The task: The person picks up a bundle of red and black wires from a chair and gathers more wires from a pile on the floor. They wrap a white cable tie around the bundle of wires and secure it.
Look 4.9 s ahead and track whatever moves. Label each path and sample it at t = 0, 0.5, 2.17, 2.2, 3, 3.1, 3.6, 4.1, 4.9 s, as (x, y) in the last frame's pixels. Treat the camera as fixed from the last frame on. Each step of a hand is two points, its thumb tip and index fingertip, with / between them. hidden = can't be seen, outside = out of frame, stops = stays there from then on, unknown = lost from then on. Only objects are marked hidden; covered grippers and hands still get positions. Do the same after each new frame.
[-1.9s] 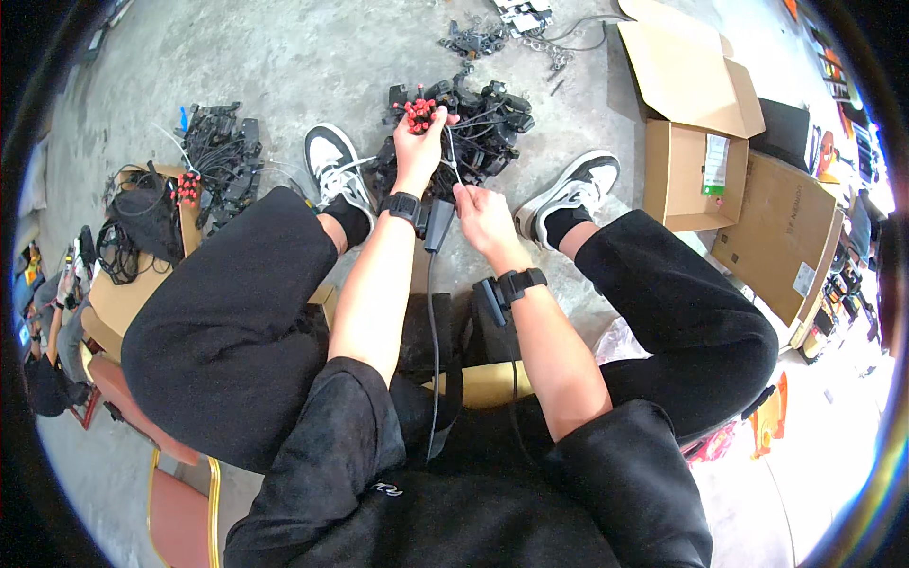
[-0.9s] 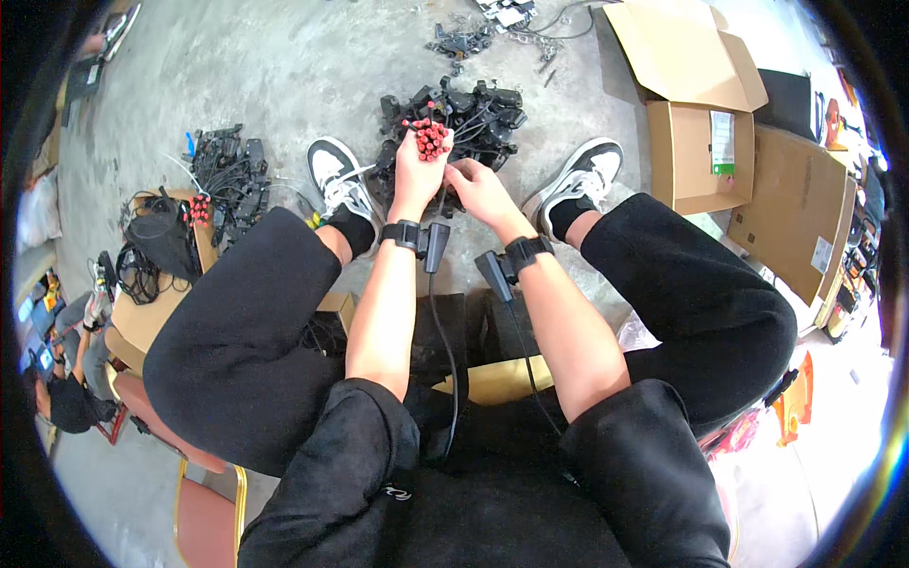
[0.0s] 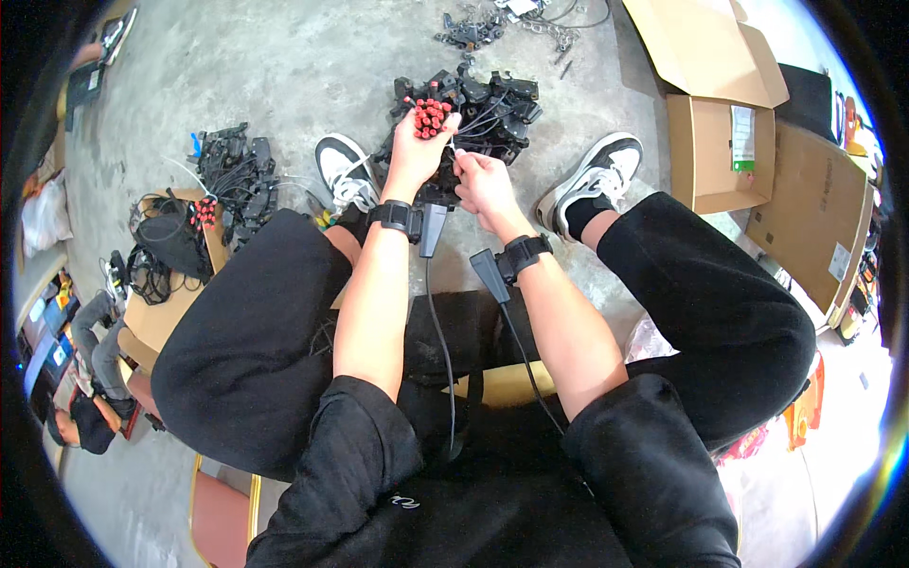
white cable tie: (454, 148) (445, 155) hidden hidden hidden hidden (423, 148) (419, 145) (435, 143)
left hand: (456, 119)/(446, 117) (441, 141)/(432, 119) (423, 150)/(423, 136) (423, 151)/(423, 137) (431, 151)/(427, 143) (428, 150)/(426, 143) (422, 152)/(421, 139) (414, 160)/(403, 127) (395, 158)/(398, 139)
right hand: (458, 154)/(449, 171) (445, 148)/(437, 152) (433, 150)/(436, 171) (431, 149)/(433, 169) (428, 151)/(426, 158) (428, 151)/(426, 159) (428, 154)/(430, 171) (431, 143)/(415, 153) (435, 146)/(440, 137)

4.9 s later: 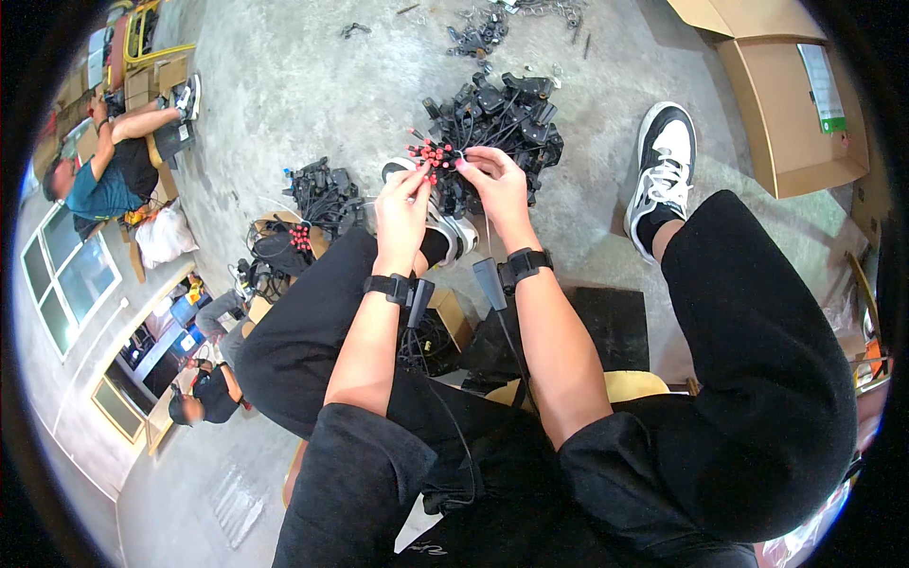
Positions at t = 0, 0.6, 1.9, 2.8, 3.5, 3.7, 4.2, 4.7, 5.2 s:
bundle of black cables with red connectors: (480, 139) (480, 138) (477, 137) (478, 137) (470, 146) (471, 145) (467, 147) (494, 126) (474, 151)
white cable tie: (463, 160) (463, 159) hidden hidden (486, 184) (486, 184) (485, 184) (479, 158) hidden
left hand: (427, 183)/(426, 165) (434, 182)/(426, 172) (417, 177)/(414, 166) (456, 178)/(455, 174) (465, 188)/(463, 179) (467, 188)/(466, 180) (454, 169)/(437, 162) (477, 164)/(467, 155) (246, 363)/(247, 337)
right hand: (462, 165)/(469, 153) (466, 166)/(465, 156) (455, 165)/(452, 143) (449, 173)/(442, 142) (453, 160)/(446, 136) (454, 160)/(445, 138) (458, 164)/(445, 128) (476, 141)/(482, 114) (465, 152)/(470, 134)

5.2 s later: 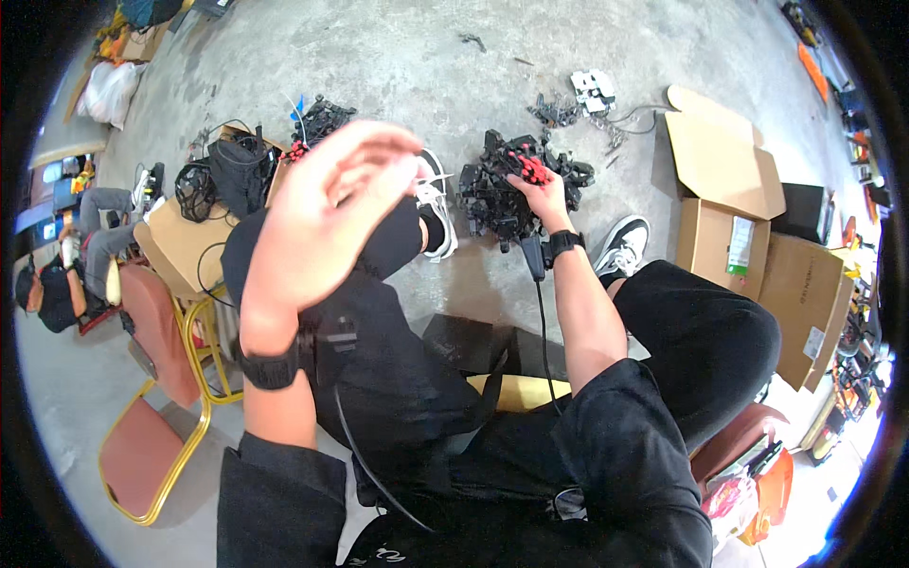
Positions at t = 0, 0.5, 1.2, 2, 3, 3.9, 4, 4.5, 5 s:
bundle of black cables with red connectors: (520, 182) (541, 181) (372, 78) (349, 99) (349, 99) (349, 99) (349, 99) (349, 99) (396, 94)
bundle of black cables with red connectors: (318, 128) (318, 128) (318, 128) (318, 128) (289, 133) (544, 165) (543, 175) (536, 182) (532, 192)
white cable tie: hidden hidden (402, 92) (367, 87) (367, 87) (367, 87) (367, 87) (379, 97) (388, 104)
left hand: (408, 167)/(418, 148) (550, 224)/(541, 208) (564, 193)/(537, 161) (288, 141)/(281, 169) (369, 75)/(367, 141) (632, 150)/(601, 165) (626, 153)/(595, 168) (398, 33)/(405, 33) (386, 74)/(370, 63)
right hand: (510, 178)/(517, 169) (557, 162)/(567, 156) (388, 54)/(395, 52) (337, 154)/(306, 134) (268, 116)/(264, 96) (556, 191)/(552, 169) (560, 210)/(556, 189) (535, 235)/(528, 218) (533, 241)/(527, 226)

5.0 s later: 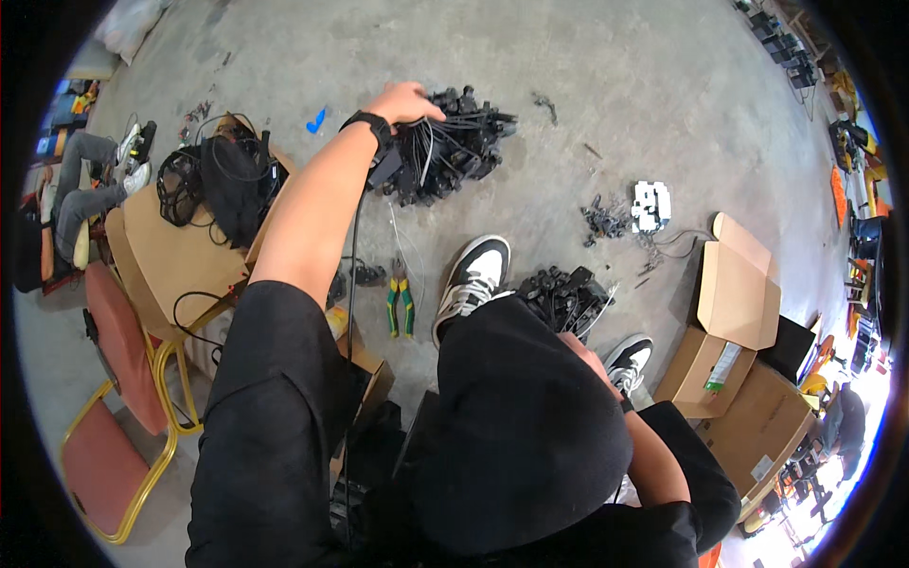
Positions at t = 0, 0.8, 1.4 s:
bundle of black cables with red connectors: (443, 142) (363, 156) (318, 188)
white cable tie: (429, 148) (368, 169) hidden
left hand: (442, 118)/(422, 91) (341, 147)/(338, 142) (356, 203)/(343, 186)
right hand: (553, 363)/(551, 346) (560, 360)/(553, 343) (564, 337)/(554, 333)

